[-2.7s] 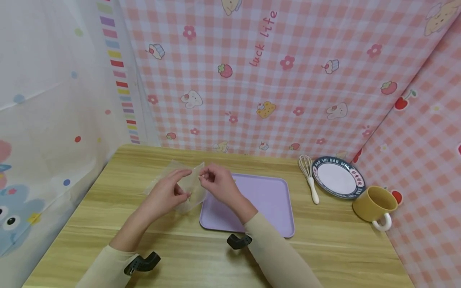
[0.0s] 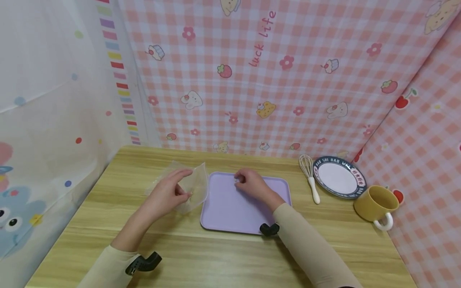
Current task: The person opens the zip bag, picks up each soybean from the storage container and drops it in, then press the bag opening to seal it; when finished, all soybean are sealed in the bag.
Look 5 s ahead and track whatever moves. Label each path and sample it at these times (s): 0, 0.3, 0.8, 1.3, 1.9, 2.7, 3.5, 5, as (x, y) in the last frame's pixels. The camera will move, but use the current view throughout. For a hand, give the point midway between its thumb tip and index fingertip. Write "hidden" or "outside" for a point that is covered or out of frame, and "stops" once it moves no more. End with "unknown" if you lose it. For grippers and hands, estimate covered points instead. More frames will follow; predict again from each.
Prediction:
soybean: hidden (235, 183) (235, 184) (233, 183) (213, 183) (200, 178) hidden hidden
left hand: (193, 181) (193, 181) (193, 182) (193, 181) (193, 181) (193, 182) (192, 183) (177, 171)
right hand: (233, 180) (233, 180) (234, 182) (233, 181) (214, 181) (202, 177) (205, 165) (212, 160)

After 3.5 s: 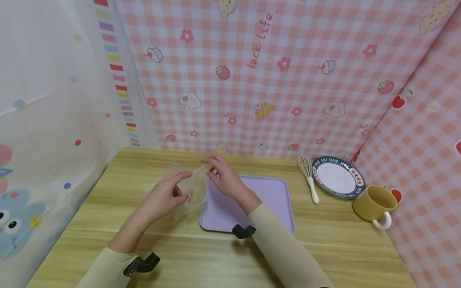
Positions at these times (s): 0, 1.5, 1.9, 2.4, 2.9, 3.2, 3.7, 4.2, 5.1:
clear plastic zip bag: (185, 189) (187, 180) (193, 169) (216, 180) (234, 182) (234, 182) (235, 184) stops
left hand: (191, 184) (176, 172) (172, 156) (190, 147) (202, 148) (204, 150) (205, 152) (211, 153) (219, 155)
right hand: (204, 166) (211, 161) (218, 152) (244, 147) (267, 152) (266, 157) (266, 160) (261, 162) (255, 164)

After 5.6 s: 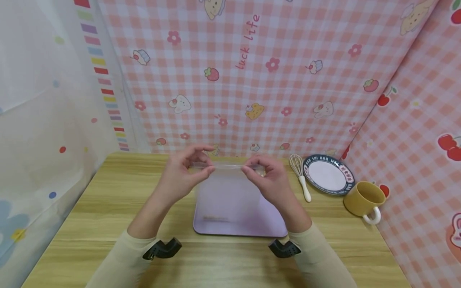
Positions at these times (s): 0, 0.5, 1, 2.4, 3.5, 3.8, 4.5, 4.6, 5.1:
clear plastic zip bag: (227, 192) (227, 193) (228, 195) (229, 198) (217, 192) (210, 193) (178, 197) (173, 199) (156, 207)
left hand: (214, 159) (218, 159) (220, 160) (225, 162) (190, 153) (183, 154) (156, 166) (150, 168) (142, 165)
right hand: (242, 169) (239, 169) (237, 170) (233, 172) (250, 167) (245, 167) (211, 170) (206, 172) (187, 175)

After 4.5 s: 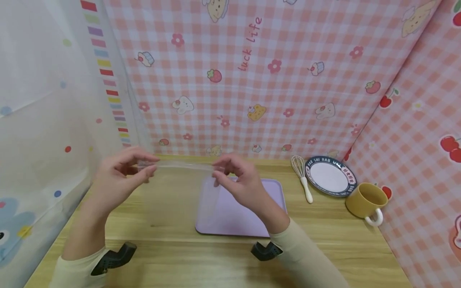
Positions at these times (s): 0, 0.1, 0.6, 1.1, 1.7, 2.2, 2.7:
clear plastic zip bag: (181, 196) (175, 198) (159, 207) (163, 204) (163, 201) stops
left hand: (159, 165) (154, 167) (145, 164) (154, 161) (157, 160) (159, 165) (161, 167)
right hand: (213, 170) (208, 172) (189, 175) (190, 166) (192, 165) stops

